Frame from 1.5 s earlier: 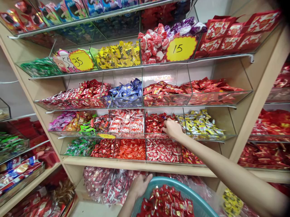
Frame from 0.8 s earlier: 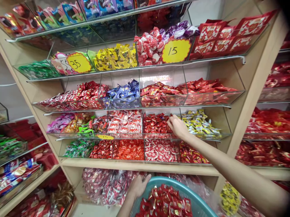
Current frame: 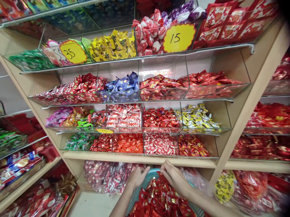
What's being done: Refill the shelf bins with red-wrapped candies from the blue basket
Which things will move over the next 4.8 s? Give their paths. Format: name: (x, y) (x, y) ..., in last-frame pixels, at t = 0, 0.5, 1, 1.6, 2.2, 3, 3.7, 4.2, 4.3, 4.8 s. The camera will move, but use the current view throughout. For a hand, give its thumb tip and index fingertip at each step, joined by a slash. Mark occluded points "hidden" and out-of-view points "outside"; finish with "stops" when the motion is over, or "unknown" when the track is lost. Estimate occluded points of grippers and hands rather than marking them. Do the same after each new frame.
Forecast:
blue plastic basket of red candies: (166, 197) (165, 191) (167, 188) (167, 188) (168, 189) (169, 198) (165, 200) (164, 194) (165, 193) (167, 189)
red-wrapped candy: hidden hidden hidden hidden (163, 116) (157, 145) (146, 185) hidden hidden hidden
right hand: (162, 169)/(163, 174) (163, 166)/(164, 171) (159, 120)/(158, 120) (159, 120)/(158, 120) (162, 115)/(161, 116) (159, 141)/(159, 145) (147, 181)/(147, 186) (149, 167)/(147, 169) (150, 155)/(148, 157) (149, 125)/(151, 125)

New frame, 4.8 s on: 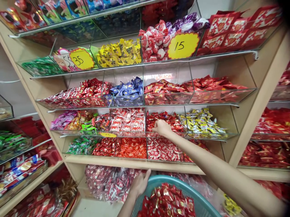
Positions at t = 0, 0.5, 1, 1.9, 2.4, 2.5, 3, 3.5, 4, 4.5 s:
blue plastic basket of red candies: (173, 198) (173, 198) (174, 200) (174, 200) (175, 208) (175, 209) (171, 209) (174, 201) (173, 197) (174, 199)
red-wrapped candy: hidden hidden hidden (156, 128) (156, 139) (157, 169) (153, 191) hidden hidden hidden
right hand: (153, 129)/(155, 129) (157, 130)/(157, 130) (160, 123)/(161, 124) (156, 127)/(156, 129) (159, 136)/(159, 139) (157, 161)/(158, 167) (154, 185)/(152, 189) (160, 140)/(160, 141) (162, 124)/(165, 125) (164, 124)/(165, 126)

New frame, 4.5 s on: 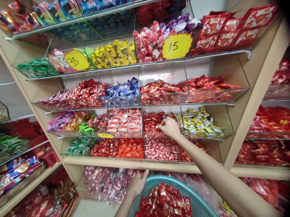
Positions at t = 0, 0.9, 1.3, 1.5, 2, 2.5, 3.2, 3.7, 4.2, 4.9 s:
blue plastic basket of red candies: (170, 198) (172, 202) (170, 210) (169, 210) (169, 205) (171, 201) (171, 199) (171, 200) (172, 203) (169, 209)
red-wrapped candy: (158, 127) (164, 127) (154, 174) (152, 186) hidden hidden hidden hidden hidden hidden
red-wrapped candy: hidden hidden hidden hidden hidden hidden hidden hidden (168, 122) (152, 192)
right hand: (161, 125)/(162, 126) (166, 121)/(166, 125) (157, 168)/(158, 174) (155, 180)/(155, 185) (155, 169)/(159, 176) (165, 125)/(167, 127) (165, 132)/(164, 127) (166, 128)/(166, 123) (168, 120)/(170, 120) (156, 189)/(156, 191)

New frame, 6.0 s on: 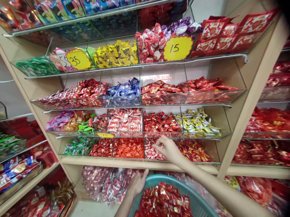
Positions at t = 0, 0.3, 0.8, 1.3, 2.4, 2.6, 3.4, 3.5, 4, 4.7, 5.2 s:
blue plastic basket of red candies: (170, 198) (170, 196) (169, 192) (170, 194) (170, 196) (170, 196) (171, 197) (170, 198) (172, 210) (168, 204) (170, 196)
red-wrapped candy: hidden hidden hidden hidden hidden hidden (158, 127) (158, 128) (158, 147) hidden hidden
right hand: (154, 145)/(157, 149) (164, 126)/(165, 127) (160, 122)/(162, 125) (160, 125)/(162, 127) (159, 126)/(160, 128) (159, 127)/(160, 128) (158, 127)/(158, 128) (159, 127)/(159, 128) (158, 143)/(157, 145) (155, 174)/(154, 174) (156, 124)/(156, 126)

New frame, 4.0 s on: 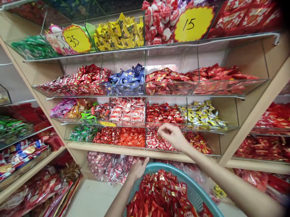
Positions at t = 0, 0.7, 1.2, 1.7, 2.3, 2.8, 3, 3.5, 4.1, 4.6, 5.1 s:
blue plastic basket of red candies: (169, 193) (165, 188) (168, 182) (166, 178) (168, 180) (168, 190) (168, 193) (169, 195) (170, 193) (170, 185) (168, 180)
red-wrapped candy: hidden hidden hidden hidden (162, 111) (160, 151) (161, 170) hidden hidden hidden hidden
right hand: (160, 133)/(159, 134) (155, 162)/(154, 162) (159, 114)/(159, 116) (152, 113)/(152, 113) (163, 110)/(161, 112) (164, 146)/(164, 149) (163, 165)/(162, 169) (171, 181)/(169, 185) (193, 184)/(191, 188) (172, 144)/(172, 146) (161, 116)/(160, 118)

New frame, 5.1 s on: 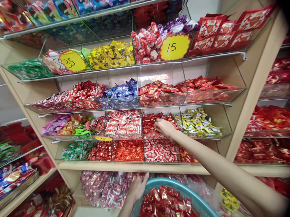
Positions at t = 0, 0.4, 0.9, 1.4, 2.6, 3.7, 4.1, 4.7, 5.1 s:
right hand: (158, 127)/(157, 128) (151, 123)/(152, 124) (146, 126)/(146, 125) (152, 125)/(152, 125) (160, 123)/(163, 127) (173, 173)/(176, 179) (152, 129)/(152, 131) (146, 132)/(146, 129) (149, 129)/(149, 128)

